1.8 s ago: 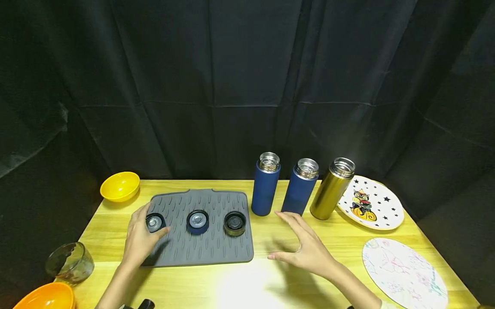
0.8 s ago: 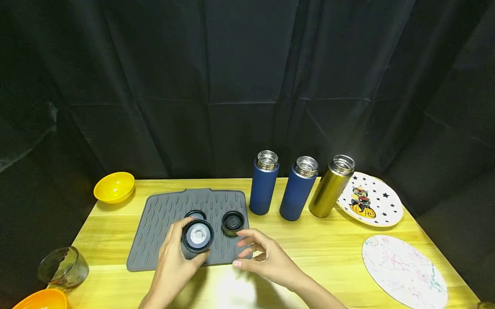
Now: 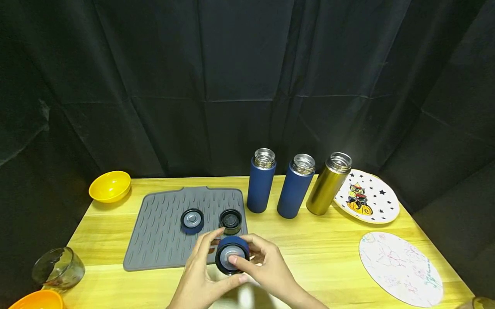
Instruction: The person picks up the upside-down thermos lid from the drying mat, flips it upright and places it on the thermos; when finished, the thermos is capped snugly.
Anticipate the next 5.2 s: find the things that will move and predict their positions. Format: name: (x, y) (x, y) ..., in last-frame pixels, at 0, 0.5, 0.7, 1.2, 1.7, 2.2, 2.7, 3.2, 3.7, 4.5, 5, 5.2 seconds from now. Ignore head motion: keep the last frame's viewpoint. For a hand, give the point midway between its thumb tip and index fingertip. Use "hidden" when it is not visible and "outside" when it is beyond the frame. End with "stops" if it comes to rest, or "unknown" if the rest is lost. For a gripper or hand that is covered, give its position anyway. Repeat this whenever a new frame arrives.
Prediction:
blue lid with steel top: (232, 255) (231, 259) (232, 255) (234, 235) (249, 220) (286, 206) stops
blue thermos body: (261, 182) (261, 182) (261, 182) (260, 181) (275, 234) (274, 240) (273, 241) (274, 241) (274, 241) (275, 241) stops
left hand: (246, 246) (254, 252) (252, 249) (253, 229) (266, 215) (299, 205) (298, 207) (295, 205) stops
right hand: (240, 246) (247, 260) (252, 237) (269, 168) (281, 217) (282, 221) stops

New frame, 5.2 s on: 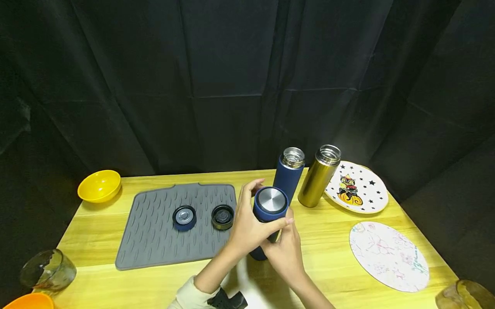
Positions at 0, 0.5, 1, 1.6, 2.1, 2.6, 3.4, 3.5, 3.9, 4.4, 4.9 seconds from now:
blue lid with steel top: (271, 203) (270, 202) (269, 204) (256, 154) stops
blue lid with black display top: (184, 218) (184, 218) (184, 218) (184, 218) (185, 217) (209, 239) (223, 256) (224, 257) (226, 257) (226, 237) (226, 235)
blue thermos body: (264, 239) (263, 238) (262, 236) (252, 180) stops
left hand: (283, 197) (286, 198) (287, 206) (200, 199) (199, 210) (226, 233) (236, 243) (239, 246) (247, 248) (248, 233) (248, 230)
right hand: (275, 216) (274, 215) (271, 211) (262, 165) (264, 171) (232, 230) (237, 252) (237, 256) (246, 246) (296, 173) (293, 172)

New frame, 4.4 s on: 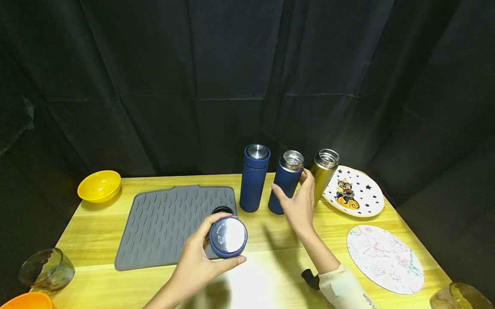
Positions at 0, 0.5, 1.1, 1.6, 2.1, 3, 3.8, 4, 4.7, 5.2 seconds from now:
blue lid with black display top: (228, 236) (228, 234) (239, 220) (278, 208) (278, 213) stops
blue thermos body: (285, 183) (285, 187) (270, 234) (269, 244) stops
left hand: (249, 233) (249, 230) (257, 217) (291, 206) (293, 211) (289, 211) (288, 208) (284, 206) (286, 208) (289, 209)
right hand: (295, 175) (292, 175) (275, 220) (278, 224) stops

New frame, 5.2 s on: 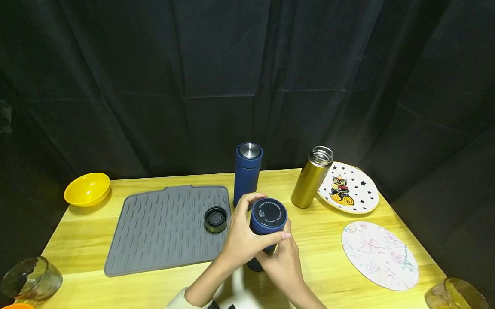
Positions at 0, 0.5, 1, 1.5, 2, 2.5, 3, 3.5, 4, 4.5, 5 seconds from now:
blue lid with black display top: (269, 215) (269, 217) (268, 217) (266, 220) (283, 168) (287, 156) stops
gold thermos lid: (215, 220) (215, 220) (215, 220) (215, 220) (215, 220) (215, 220) (217, 221) (229, 248) (237, 251) stops
blue thermos body: (261, 246) (262, 246) (261, 247) (259, 248) (276, 191) (278, 183) stops
left hand: (282, 210) (282, 211) (283, 216) (284, 222) (231, 203) (222, 211) (229, 218) (240, 244) (243, 241) (255, 251) (258, 248)
right hand: (271, 226) (272, 227) (271, 226) (263, 228) (282, 180) (287, 171) (277, 196) (240, 243) (247, 245) (250, 253) (252, 251)

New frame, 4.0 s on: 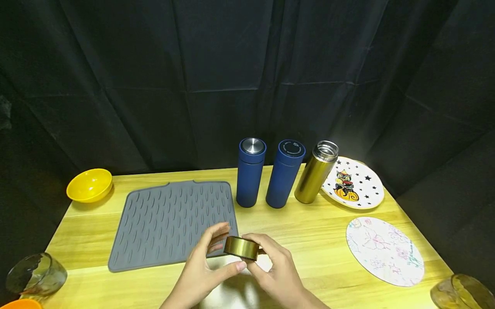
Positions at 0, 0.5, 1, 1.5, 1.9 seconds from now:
gold thermos lid: (241, 248) (243, 253) (243, 251) (239, 240) (233, 242)
left hand: (247, 238) (260, 248) (262, 245) (258, 233) (253, 234)
right hand: (251, 242) (255, 250) (257, 248) (321, 172) (323, 161)

